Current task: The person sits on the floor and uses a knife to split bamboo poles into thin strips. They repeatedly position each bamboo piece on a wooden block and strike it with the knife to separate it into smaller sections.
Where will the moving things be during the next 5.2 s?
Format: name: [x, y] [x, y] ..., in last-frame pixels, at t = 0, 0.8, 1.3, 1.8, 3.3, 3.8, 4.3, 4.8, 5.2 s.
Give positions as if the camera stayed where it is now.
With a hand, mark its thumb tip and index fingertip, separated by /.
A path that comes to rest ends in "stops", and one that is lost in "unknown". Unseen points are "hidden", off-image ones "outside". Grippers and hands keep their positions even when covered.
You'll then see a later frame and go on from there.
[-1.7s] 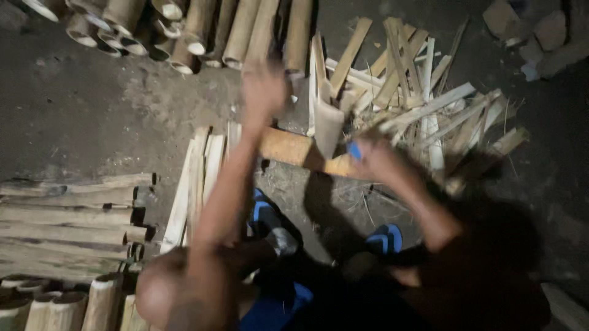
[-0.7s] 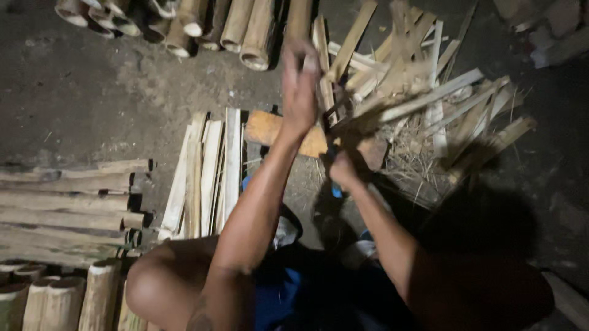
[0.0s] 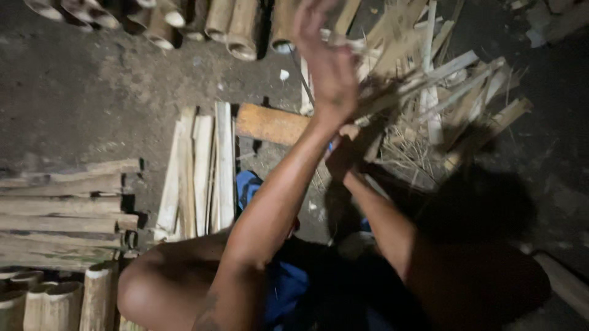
blue-handled machete: [316, 109] [321, 118] [349, 67] [322, 93] [296, 101] [302, 112] [299, 95] [329, 131] [299, 99]
split bamboo slat: [339, 55] [284, 54] [282, 56] [284, 61] [286, 108] [282, 107] [286, 98] [282, 95] [292, 101]
left hand: [331, 32]/outside [293, 42]/[271, 11] [288, 48]/[271, 12] [282, 51]/[268, 19] [281, 90]/[274, 86] [269, 88]/[263, 83] [266, 75]/[263, 71] [257, 85]/[249, 63] [274, 82]/[260, 78]
right hand: [327, 141]/[335, 130] [327, 152]/[331, 145] [348, 127]/[349, 120] [329, 139]/[335, 130] [323, 158]/[327, 146] [327, 165]/[334, 153] [321, 157]/[328, 142] [334, 161]/[343, 150] [311, 152]/[322, 135]

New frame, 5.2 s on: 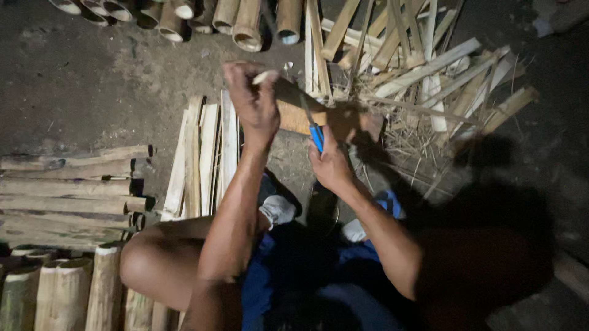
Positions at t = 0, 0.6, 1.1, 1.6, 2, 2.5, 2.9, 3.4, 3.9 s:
blue-handled machete: [299, 92] [314, 106] [336, 125] [404, 115] [320, 115] [327, 114] [327, 123] [289, 87] [310, 96]
split bamboo slat: [290, 94] [292, 95] [293, 111] [284, 73] [287, 95] [278, 104] [272, 102] [274, 84] [273, 70]
left hand: [272, 74]/[257, 71] [279, 75]/[268, 76] [267, 105]/[253, 81] [302, 96]/[301, 82] [264, 65]/[267, 52] [227, 75]/[252, 72] [218, 70]/[245, 70] [287, 74]/[242, 41] [273, 47]/[232, 37]
right hand: [310, 146]/[322, 129] [335, 160]/[342, 151] [344, 163]/[349, 151] [381, 151]/[389, 147] [328, 162]/[336, 146] [332, 155]/[343, 141] [332, 163]/[338, 147] [317, 161]/[324, 150] [324, 149]/[333, 136]

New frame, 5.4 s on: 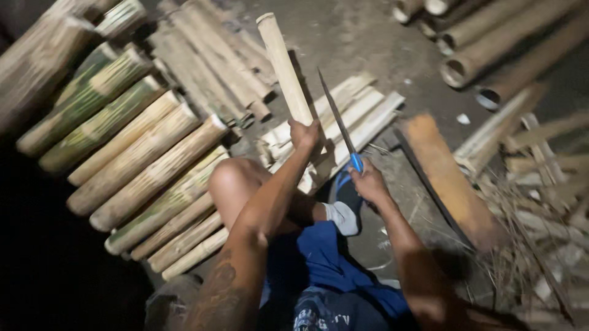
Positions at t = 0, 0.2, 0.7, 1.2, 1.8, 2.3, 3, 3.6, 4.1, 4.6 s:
blue-handled machete: [339, 124] [315, 120] [327, 122] [386, 109] outside outside outside outside outside [546, 214]
split bamboo slat: [287, 78] [250, 72] [214, 83] stops
split bamboo slat: [331, 112] [331, 112] [324, 125] [351, 65] [514, 130] [519, 220] [534, 218] [550, 230] [540, 219] [515, 210]
left hand: [317, 122]/[297, 121] [280, 104]/[264, 107] [305, 131]/[300, 126] [336, 105]/[324, 88] [515, 196]/[535, 150] [547, 259]/outside [564, 258]/outside [566, 248]/outside outside outside
right hand: [350, 170]/[355, 165] [333, 162]/[339, 158] [336, 162]/[339, 160] [378, 168]/[382, 168] [545, 262]/[578, 249] [572, 314]/outside [573, 312]/outside outside [583, 289]/outside [533, 272]/[545, 269]

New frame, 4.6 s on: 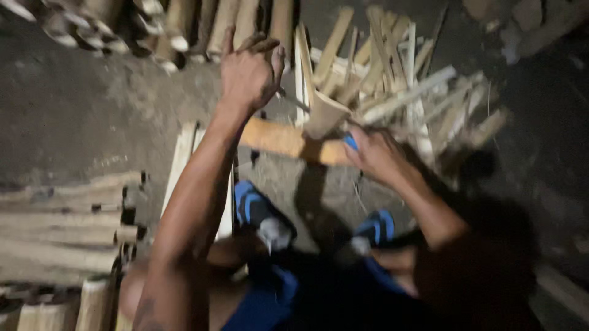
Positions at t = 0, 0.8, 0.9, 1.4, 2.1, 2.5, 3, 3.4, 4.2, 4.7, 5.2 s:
blue-handled machete: [308, 110] [323, 121] [338, 123] [338, 127] [317, 134] [309, 113] [315, 133] [315, 131] [353, 134] [293, 106] [287, 111]
split bamboo slat: [325, 115] [318, 76] [334, 70] [335, 66] [302, 66] [277, 89] [282, 68] [279, 70] [280, 92] [293, 113] [288, 116]
left hand: [277, 53]/[272, 51] [321, 47]/[307, 13] [330, 41]/[312, 10] [330, 40]/[303, 15] [293, 57]/[270, 24] [248, 59]/[222, 29] [287, 56]/[262, 22] [277, 47]/[255, 16] [245, 50]/[239, 37] [287, 101]/[276, 97] [277, 103]/[268, 102]
right hand: [345, 147]/[352, 137] [334, 146]/[339, 133] [341, 135]/[345, 126] [336, 129]/[340, 115] [320, 155]/[325, 145] [323, 143]/[326, 140] [321, 150]/[326, 142] [324, 156]/[329, 147] [361, 172]/[361, 169] [331, 168]/[328, 171] [324, 171]/[323, 166]

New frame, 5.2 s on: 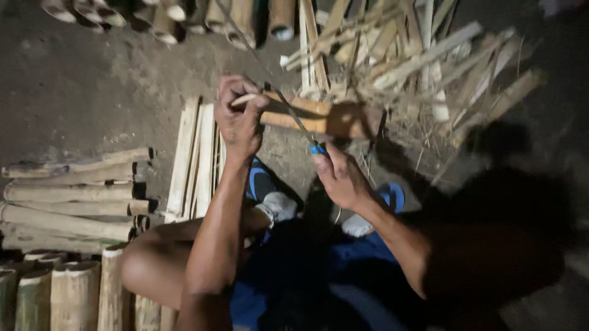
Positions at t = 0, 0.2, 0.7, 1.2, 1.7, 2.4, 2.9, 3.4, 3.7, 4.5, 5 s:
blue-handled machete: [283, 99] [324, 125] [299, 118] [308, 107] [288, 95] [315, 111] [285, 96] [320, 112] [327, 112] [330, 133] [303, 119]
split bamboo slat: [281, 109] [281, 110] [279, 101] [264, 95] [272, 83] [275, 84] [277, 87] [266, 90] [258, 66] [259, 66] [270, 103]
left hand: [267, 95]/[258, 93] [258, 93]/[251, 90] [241, 74]/[236, 68] [241, 86]/[230, 50] [258, 65]/[244, 57] [265, 59]/[252, 58] [247, 56]/[241, 57] [226, 53]/[218, 54] [227, 41]/[190, 31] [284, 88]/[282, 86] [220, 85]/[239, 76]
right hand: [324, 163]/[323, 158] [335, 155]/[341, 157] [307, 149]/[311, 140] [328, 146]/[330, 151] [317, 147]/[320, 140] [327, 141]/[334, 147] [307, 133]/[311, 132] [324, 140]/[329, 140] [331, 147]/[337, 148] [340, 160]/[336, 175] [327, 160]/[330, 155]

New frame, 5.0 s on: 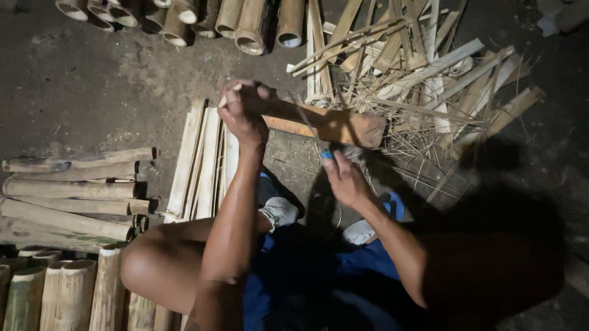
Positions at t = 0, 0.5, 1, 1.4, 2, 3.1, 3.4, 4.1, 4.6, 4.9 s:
blue-handled machete: [308, 124] [306, 117] [326, 130] [330, 133] [326, 119] [333, 121] [288, 131] [183, 173] [175, 163] [196, 134]
split bamboo slat: [278, 109] [266, 112] [270, 106] [271, 103] [284, 91] [259, 96] [167, 94] [37, 226] stops
pale bamboo slat: [209, 162] [209, 162] [209, 162] [209, 162] [209, 162] [209, 162] [209, 162] [209, 162] [121, 196] [89, 158]
left hand: [230, 91]/[248, 82] [212, 88]/[234, 86] [200, 78]/[224, 78] [233, 77]/[237, 55] [279, 68]/[258, 54] [288, 99]/[281, 95] [195, 107]/[172, 109] [89, 206]/[58, 233] [188, 191]/[179, 182] [179, 162]/[160, 164]
right hand: [331, 165]/[334, 160] [326, 152]/[329, 149] [329, 155]/[337, 150] [339, 164]/[344, 165] [335, 145]/[340, 150] [340, 149]/[343, 159] [306, 154]/[307, 165] [220, 189]/[230, 195] [221, 194]/[229, 196] [240, 181]/[246, 182]

